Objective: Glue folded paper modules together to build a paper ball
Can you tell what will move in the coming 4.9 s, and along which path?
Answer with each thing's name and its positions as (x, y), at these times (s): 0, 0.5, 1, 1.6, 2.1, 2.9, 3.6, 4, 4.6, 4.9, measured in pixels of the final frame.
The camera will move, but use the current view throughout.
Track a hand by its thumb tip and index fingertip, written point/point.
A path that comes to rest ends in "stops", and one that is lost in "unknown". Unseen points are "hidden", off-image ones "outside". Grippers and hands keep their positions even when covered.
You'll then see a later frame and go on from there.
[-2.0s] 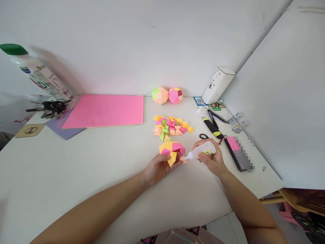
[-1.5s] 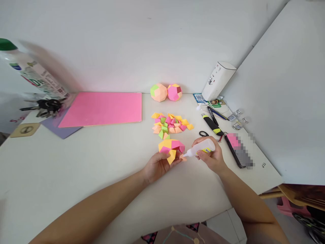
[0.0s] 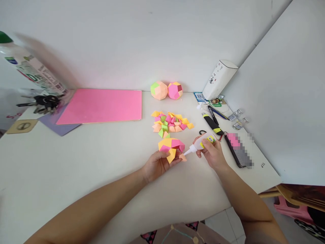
white squeeze glue bottle: (203, 142) (203, 143) (202, 145) (201, 145) (206, 132) (198, 138) (201, 138) stops
left hand: (171, 152)/(179, 147) (170, 153)/(177, 147) (171, 153)/(178, 147) (170, 154)/(177, 147) (170, 154)/(176, 150) (172, 159)/(179, 154) (169, 155)/(176, 151) (171, 155)/(178, 153) (172, 159)/(181, 156) (173, 159)/(181, 156)
right hand: (202, 139)/(201, 142) (200, 142)/(199, 142) (199, 146)/(200, 143) (201, 142)/(200, 142) (213, 131)/(208, 132) (195, 144)/(200, 129) (181, 165)/(184, 163) (183, 156)/(185, 158) stops

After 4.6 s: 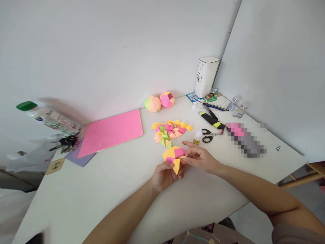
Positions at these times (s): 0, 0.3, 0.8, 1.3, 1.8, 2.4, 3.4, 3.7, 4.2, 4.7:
left hand: (175, 164)/(183, 159) (176, 164)/(184, 159) (174, 156)/(180, 153) (174, 157)/(179, 154) (176, 158)/(182, 153) stops

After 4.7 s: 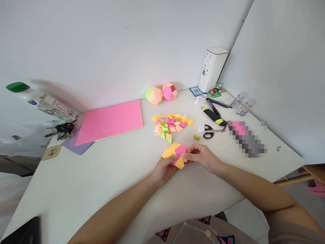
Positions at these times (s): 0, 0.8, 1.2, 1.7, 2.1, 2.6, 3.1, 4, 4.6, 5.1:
unfinished pink and yellow paper ball: (175, 154) (175, 153) (175, 154) (175, 153) (175, 153) (175, 151) (176, 149) (193, 157) (188, 170) (188, 172)
left hand: (178, 154)/(182, 150) (177, 154)/(180, 149) (179, 154)/(181, 149) (178, 155)/(182, 149) (179, 155)/(182, 148) (176, 152)/(181, 145) (175, 152)/(185, 146) (176, 159)/(179, 161) (180, 166)/(182, 165) (183, 181)/(186, 164)
right hand: (184, 156)/(188, 156) (184, 155)/(187, 157) (184, 155)/(187, 157) (185, 154)/(187, 156) (185, 155)/(188, 156) (186, 149)/(186, 150) (181, 163)/(179, 150) (196, 162)/(194, 157) (194, 176)/(191, 169) (196, 178)/(192, 171)

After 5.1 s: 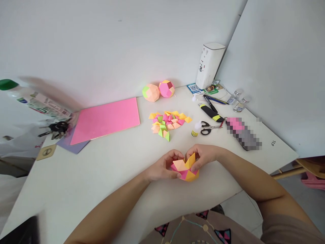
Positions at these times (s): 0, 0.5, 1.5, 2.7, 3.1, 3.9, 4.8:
unfinished pink and yellow paper ball: (185, 168) (187, 172) (187, 174) (185, 173) (184, 173) (183, 173) (184, 178)
left hand: (181, 176)/(183, 160) (182, 181)/(179, 174) (181, 178)/(176, 175) (179, 176)/(172, 174) (178, 176)/(172, 173) (177, 176)/(174, 173) (177, 180)/(177, 178)
right hand: (194, 174)/(189, 166) (196, 178)/(192, 170) (189, 169)/(191, 168) (189, 167)/(194, 169) (189, 166)/(194, 169) (189, 168)/(193, 171) (185, 169)/(188, 169)

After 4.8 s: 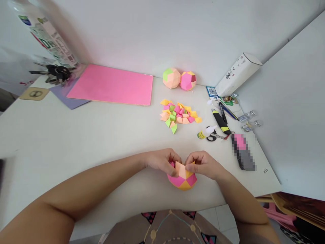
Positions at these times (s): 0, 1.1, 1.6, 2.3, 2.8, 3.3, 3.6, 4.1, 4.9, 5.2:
unfinished pink and yellow paper ball: (182, 176) (180, 175) (180, 175) (180, 176) (179, 176) (182, 166) (185, 154) (186, 162) (193, 142) (183, 151)
left hand: (175, 176)/(175, 174) (175, 176)/(176, 173) (175, 175)/(177, 173) (175, 177)/(176, 173) (174, 177)/(175, 174) (179, 165)/(180, 164) (180, 150)/(184, 153) (181, 148)/(181, 152) (181, 145)/(188, 140) (175, 144)/(178, 143)
right hand: (186, 168)/(187, 169) (187, 167)/(189, 169) (187, 165)/(188, 170) (183, 169)/(187, 172) (182, 179)/(187, 175) (193, 148)/(183, 154) (195, 143)/(193, 148) (195, 146)/(189, 152) (205, 143)/(196, 139) (193, 166)/(185, 155)

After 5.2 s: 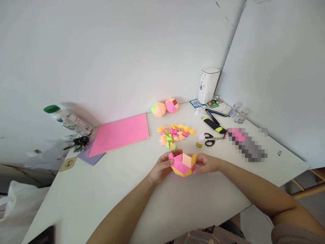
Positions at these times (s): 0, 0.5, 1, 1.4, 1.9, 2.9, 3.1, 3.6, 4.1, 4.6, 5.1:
white squeeze glue bottle: (201, 140) (201, 140) (201, 140) (201, 140) (200, 138) (201, 154) (200, 156) (200, 159) stops
unfinished pink and yellow paper ball: (183, 164) (186, 170) (187, 169) (188, 181) (189, 177) (188, 183) (189, 185) stops
left hand: (174, 160)/(176, 158) (181, 168)/(179, 171) (184, 169)/(185, 170) (184, 169)/(184, 171) (183, 166)/(185, 166) (184, 167)/(185, 169) (185, 168)/(187, 170) stops
right hand: (195, 173)/(186, 167) (192, 171)/(191, 170) (191, 166)/(189, 162) (202, 146)/(208, 153) (197, 145)/(201, 134) (204, 161)/(200, 148) (201, 162)/(199, 150) (203, 166)/(199, 153) stops

